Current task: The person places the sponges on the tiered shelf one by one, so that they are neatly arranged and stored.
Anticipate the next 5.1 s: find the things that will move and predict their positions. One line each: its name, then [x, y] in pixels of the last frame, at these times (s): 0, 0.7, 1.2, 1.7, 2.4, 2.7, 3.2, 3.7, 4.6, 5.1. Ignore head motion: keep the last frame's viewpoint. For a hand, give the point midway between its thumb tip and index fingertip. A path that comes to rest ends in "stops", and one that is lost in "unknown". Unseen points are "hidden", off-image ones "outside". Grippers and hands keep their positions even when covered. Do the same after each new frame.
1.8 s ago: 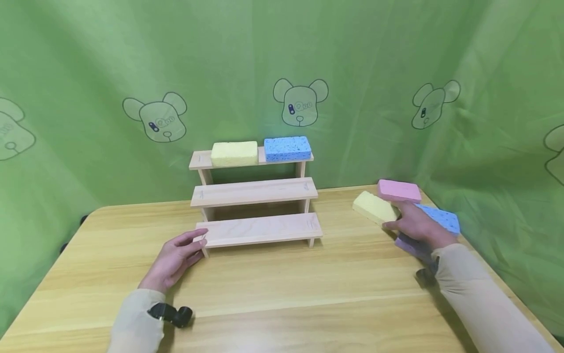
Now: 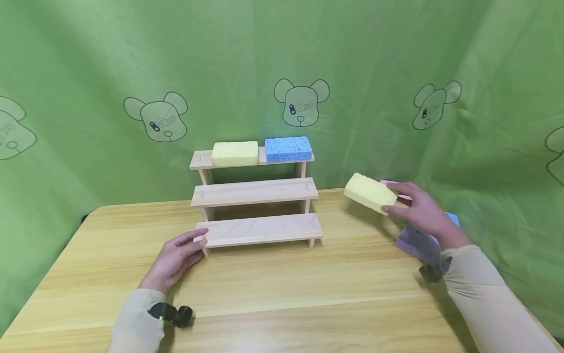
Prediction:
yellow sponge: [371, 194] [365, 191] [358, 188] [349, 187] [336, 189] [331, 189] [314, 187] [303, 188] [287, 189] [274, 192]
right hand: [397, 195] [393, 194] [387, 189] [378, 187] [365, 188] [359, 188] [343, 185] [333, 186] [316, 187] [302, 188]

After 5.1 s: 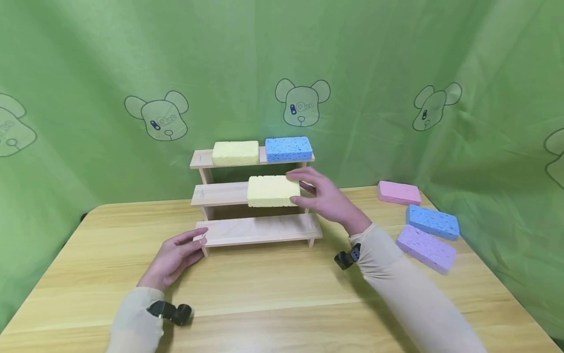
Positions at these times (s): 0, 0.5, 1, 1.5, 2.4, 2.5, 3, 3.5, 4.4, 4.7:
yellow sponge: [274, 191] [264, 191] [253, 188] [248, 191] [234, 189] [234, 189] [235, 194] stops
right hand: [302, 188] [292, 189] [283, 186] [278, 186] [265, 185] [264, 185] [264, 187] [272, 185] [311, 190] [326, 189]

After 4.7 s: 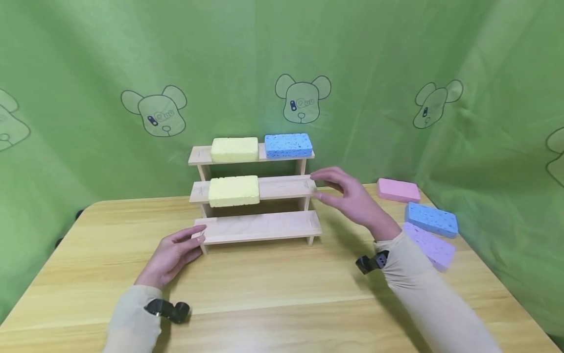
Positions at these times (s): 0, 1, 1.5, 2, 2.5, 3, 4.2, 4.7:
right hand: [326, 186] [376, 206] [399, 218] [421, 228] [442, 239] [447, 247] [449, 250] [446, 244]

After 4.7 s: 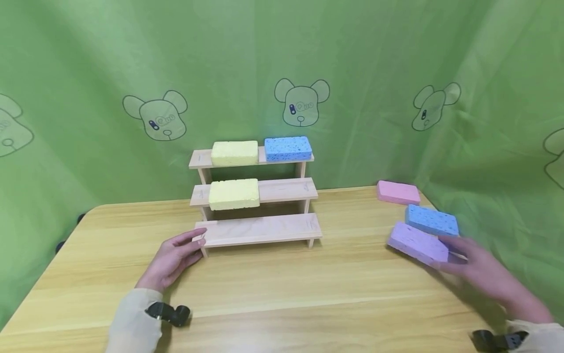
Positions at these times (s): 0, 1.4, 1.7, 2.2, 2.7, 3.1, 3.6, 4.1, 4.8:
purple sponge: [419, 244] [381, 225] [376, 222] [372, 218] [367, 212] [361, 209] [354, 204] [343, 200] [332, 197]
right hand: [447, 246] [410, 226] [406, 224] [401, 218] [395, 211] [389, 207] [382, 203] [373, 198] [361, 196]

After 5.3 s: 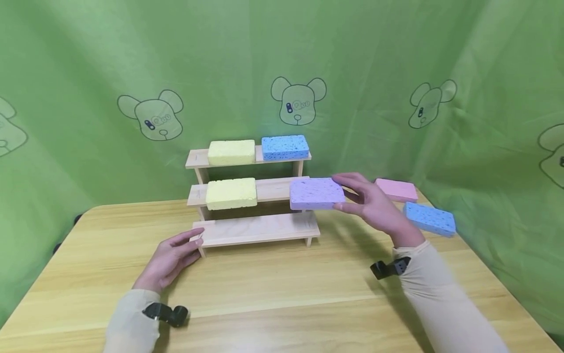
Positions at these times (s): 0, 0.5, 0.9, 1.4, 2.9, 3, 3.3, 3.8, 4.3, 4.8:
purple sponge: [317, 193] [309, 191] [302, 189] [295, 185] [288, 187] stops
right hand: [346, 191] [339, 190] [331, 187] [324, 184] [317, 183] [319, 182] [335, 178] [353, 183] [373, 190] [379, 197]

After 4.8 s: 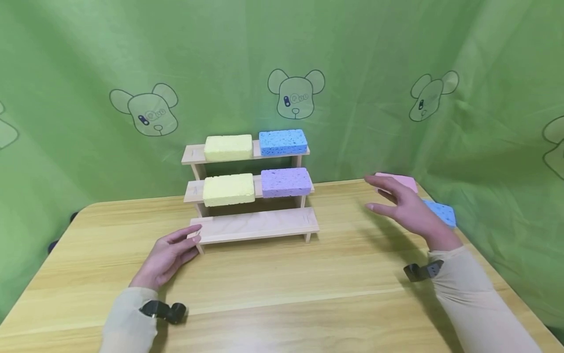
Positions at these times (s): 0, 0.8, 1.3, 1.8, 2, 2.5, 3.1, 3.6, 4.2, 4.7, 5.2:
blue sponge: [439, 213] [439, 213] [439, 213] [439, 213] [439, 213] [439, 213] [427, 212] [425, 212] [423, 211] [416, 210] [407, 206]
right hand: [379, 192] [411, 199] [429, 203] [443, 207] [446, 209] [451, 213] [451, 215] [452, 217] [451, 213] [445, 211] [436, 208]

